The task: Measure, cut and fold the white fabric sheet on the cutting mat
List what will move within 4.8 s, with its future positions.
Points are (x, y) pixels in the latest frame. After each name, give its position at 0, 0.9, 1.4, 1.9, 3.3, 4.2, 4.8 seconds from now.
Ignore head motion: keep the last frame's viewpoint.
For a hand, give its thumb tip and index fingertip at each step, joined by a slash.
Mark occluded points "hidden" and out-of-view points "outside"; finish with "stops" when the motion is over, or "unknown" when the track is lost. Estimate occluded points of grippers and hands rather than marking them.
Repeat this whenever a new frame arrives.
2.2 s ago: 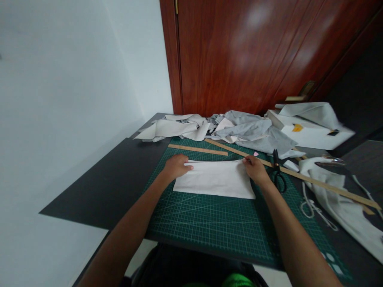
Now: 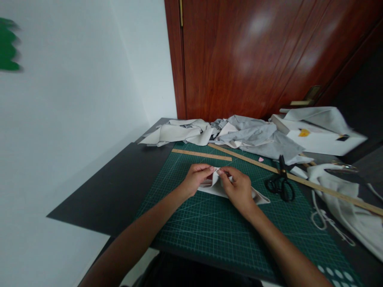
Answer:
left hand: (216, 169)/(215, 175) (193, 150)/(192, 154) (190, 156)/(185, 161) (187, 165)/(191, 157) (207, 177)/(206, 177) (211, 180)/(211, 174) (213, 174)/(211, 174)
right hand: (220, 172)/(217, 172) (244, 155)/(246, 163) (243, 170)/(246, 174) (238, 176)/(237, 169) (225, 177)/(222, 179) (223, 177)/(221, 176) (225, 174)/(221, 175)

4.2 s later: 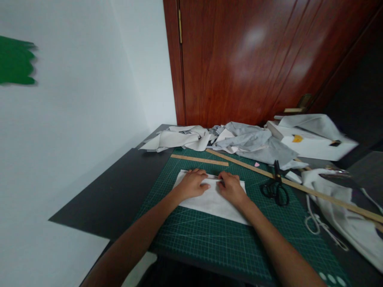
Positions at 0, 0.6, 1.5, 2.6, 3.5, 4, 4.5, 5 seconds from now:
left hand: (209, 185)/(209, 180) (210, 180)/(209, 179) (211, 182)/(212, 181) (209, 180)/(207, 182) (199, 175)/(196, 173) (195, 175)/(193, 172) (192, 173)/(193, 173) (191, 174)/(192, 174)

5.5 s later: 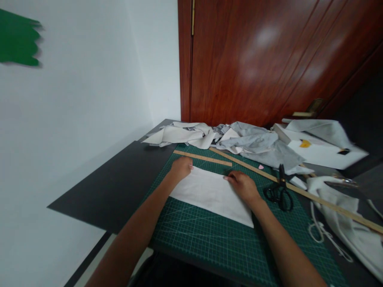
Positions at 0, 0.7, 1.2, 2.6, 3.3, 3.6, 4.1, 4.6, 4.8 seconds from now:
left hand: (191, 167)/(191, 168) (187, 166)/(188, 167) (215, 180)/(214, 166) (225, 197)/(221, 174) (228, 212)/(226, 182) unknown
right hand: (227, 177)/(228, 179) (237, 181)/(239, 183) (237, 180)/(239, 182) (230, 177)/(230, 179) (234, 184)/(236, 186) (234, 183)/(234, 185) (233, 184)/(231, 182) (228, 181)/(229, 184) (229, 181)/(227, 183)

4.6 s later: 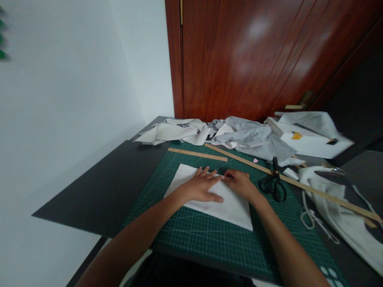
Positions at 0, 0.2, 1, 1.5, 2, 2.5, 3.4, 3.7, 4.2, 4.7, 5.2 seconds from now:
white fabric sheet: (210, 191) (209, 194) (211, 195) (211, 194) (223, 178) (203, 187) (202, 176) (206, 159) (200, 166) (207, 172) (206, 177)
left hand: (223, 202)/(223, 178) (216, 180)/(216, 176) (209, 183)/(210, 183) (209, 178)/(210, 180) (195, 155)/(196, 155) (183, 149)/(184, 149) (169, 138)/(167, 136) (166, 138)/(164, 135) (166, 140)/(165, 136) (178, 145)/(179, 146) (183, 156)/(176, 156)
right hand: (224, 177)/(224, 180) (224, 176)/(223, 179) (224, 170)/(222, 171) (220, 175)/(217, 174) (237, 164)/(236, 168) (233, 183)/(224, 181) (241, 163)/(243, 161) (252, 167)/(257, 167) (238, 180)/(248, 177) (242, 166)/(253, 167) (241, 175)/(246, 173)

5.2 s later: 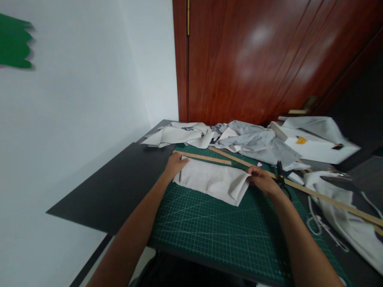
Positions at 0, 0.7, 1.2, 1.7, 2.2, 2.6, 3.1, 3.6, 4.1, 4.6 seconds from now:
white fabric sheet: (211, 179) (211, 172) (206, 170) (214, 173) (213, 174) (216, 171) (215, 171) (215, 171) (217, 167) (219, 178)
left hand: (188, 158)/(181, 159) (184, 150)/(180, 151) (180, 144)/(177, 146) (188, 155)/(185, 150) (186, 168)/(184, 159) (186, 169)/(189, 165) (176, 175)/(186, 168) (185, 175)/(189, 172) (191, 159)/(190, 159) (193, 161)/(187, 157)
right hand: (246, 178)/(251, 176) (249, 174)/(257, 176) (241, 170)/(246, 172) (247, 171)/(250, 166) (239, 182)/(242, 175) (249, 180)/(244, 178) (251, 184)/(243, 182) (245, 180)/(239, 179) (248, 167)/(249, 165) (247, 167)/(254, 169)

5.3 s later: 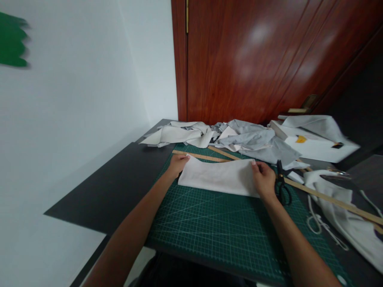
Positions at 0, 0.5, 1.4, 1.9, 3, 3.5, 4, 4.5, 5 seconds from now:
white fabric sheet: (218, 176) (223, 168) (222, 160) (224, 161) (219, 182) (218, 188) (217, 191) (216, 196) (218, 200)
left hand: (192, 157)/(189, 162) (193, 150)/(189, 153) (182, 142)/(178, 145) (185, 144)/(182, 143) (198, 165)/(196, 155) (211, 181)/(209, 172) (206, 180)/(202, 177) (203, 185)/(199, 182) (208, 189)/(203, 186)
right hand: (253, 161)/(251, 166) (265, 159)/(263, 160) (269, 157)/(274, 155) (272, 158)/(272, 156) (248, 173)/(247, 174) (243, 171)/(241, 172) (242, 171)/(241, 172) (243, 170)/(240, 170) (244, 170)/(242, 169)

